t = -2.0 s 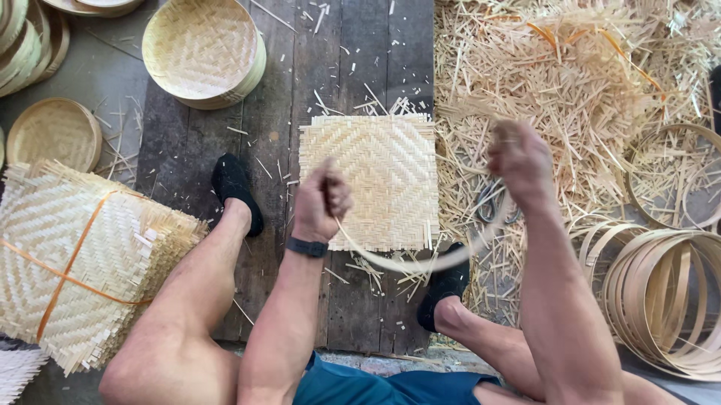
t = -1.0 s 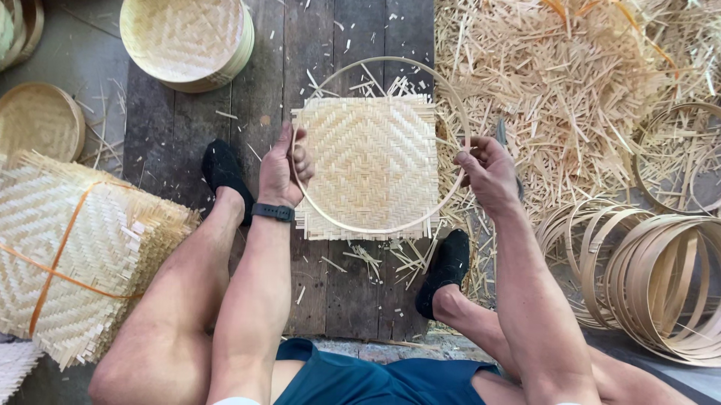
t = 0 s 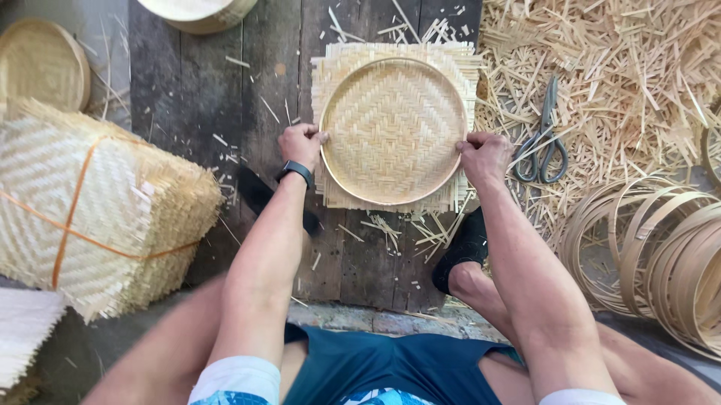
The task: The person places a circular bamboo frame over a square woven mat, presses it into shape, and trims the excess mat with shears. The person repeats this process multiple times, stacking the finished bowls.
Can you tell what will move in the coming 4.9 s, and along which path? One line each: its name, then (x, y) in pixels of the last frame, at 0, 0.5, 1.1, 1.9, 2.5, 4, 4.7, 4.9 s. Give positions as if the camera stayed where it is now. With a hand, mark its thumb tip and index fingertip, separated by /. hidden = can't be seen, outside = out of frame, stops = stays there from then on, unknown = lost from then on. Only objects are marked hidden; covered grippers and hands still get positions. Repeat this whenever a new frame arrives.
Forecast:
circular bamboo hoop: (393, 132) (393, 137) (399, 128) (396, 129) (396, 129) (393, 149) (395, 140) (382, 131)
square woven bamboo mat: (393, 128) (393, 128) (398, 125) (398, 125) (396, 132) (393, 151) (394, 140) (380, 133)
left hand: (325, 133)/(317, 125) (326, 134)/(320, 131) (395, 62)/(392, 50) (391, 63)/(393, 56) (394, 58)/(377, 80) (333, 99)/(335, 127) (320, 118)/(324, 130) (305, 114)/(314, 118)
right hand: (461, 143)/(467, 135) (461, 148)/(468, 141) (376, 191)/(365, 148) (362, 197)/(363, 154) (411, 64)/(410, 69) (372, 63)/(381, 61) (473, 143)/(470, 147) (473, 108)/(452, 112)

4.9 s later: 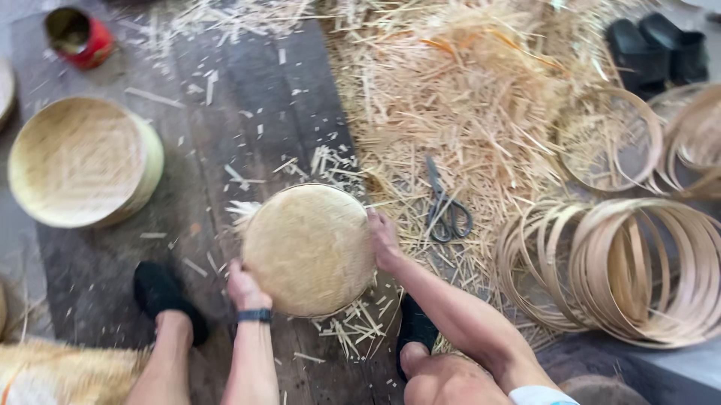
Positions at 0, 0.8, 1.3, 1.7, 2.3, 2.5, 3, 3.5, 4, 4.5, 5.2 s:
circular bamboo hoop: (309, 250) (330, 258) (343, 231) (340, 240) (342, 240) (340, 239) (339, 242) (335, 247) (332, 247) (326, 254) (325, 256)
square woven bamboo mat: (309, 250) (327, 259) (340, 231) (337, 238) (339, 237) (337, 236) (336, 239) (333, 244) (331, 244) (324, 251) (324, 253)
round wooden mold with handles: hidden (330, 258) (343, 231) (340, 241) (342, 241) (340, 240) (339, 243) (335, 248) (333, 248) (326, 255) (326, 257)
metal shears: (443, 205) (430, 200) (431, 240) (411, 247) (426, 226) (414, 221) (404, 227) (407, 223) (404, 220) (407, 216) (370, 212)
left hand: (235, 258)/(245, 258) (334, 231)/(283, 234) (370, 214)/(326, 205) (366, 212)/(312, 215) (374, 226)/(322, 211) (372, 228)/(321, 212) (380, 242)/(334, 209) (374, 254)/(338, 210) (366, 271)/(347, 216) (354, 237)/(307, 240) (363, 254)/(321, 236)
right hand: (375, 207)/(362, 213) (434, 228)/(447, 212) (427, 252)/(441, 245) (415, 257)/(432, 251) (408, 232)/(407, 247) (404, 230)/(408, 249) (414, 238)/(428, 228) (420, 223)/(427, 222) (408, 221)/(421, 216) (411, 226)/(427, 220) (384, 217)/(397, 209)

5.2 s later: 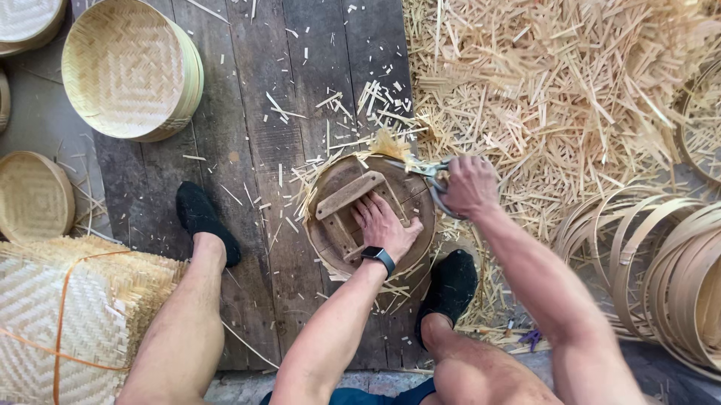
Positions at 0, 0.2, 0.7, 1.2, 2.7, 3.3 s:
metal shears: (429, 173) (455, 183) (441, 172) (420, 171) (434, 181) (444, 183)
left hand: (413, 221)/(369, 194) (412, 238)/(377, 195) (405, 254)/(387, 202) (388, 265)/(388, 212) (391, 252)/(397, 198) (413, 227)/(372, 191)
right hand: (445, 181)/(463, 173) (464, 186)/(480, 180) (454, 186)/(472, 170) (442, 183)/(459, 165) (449, 183)/(464, 177) (452, 184)/(467, 180)

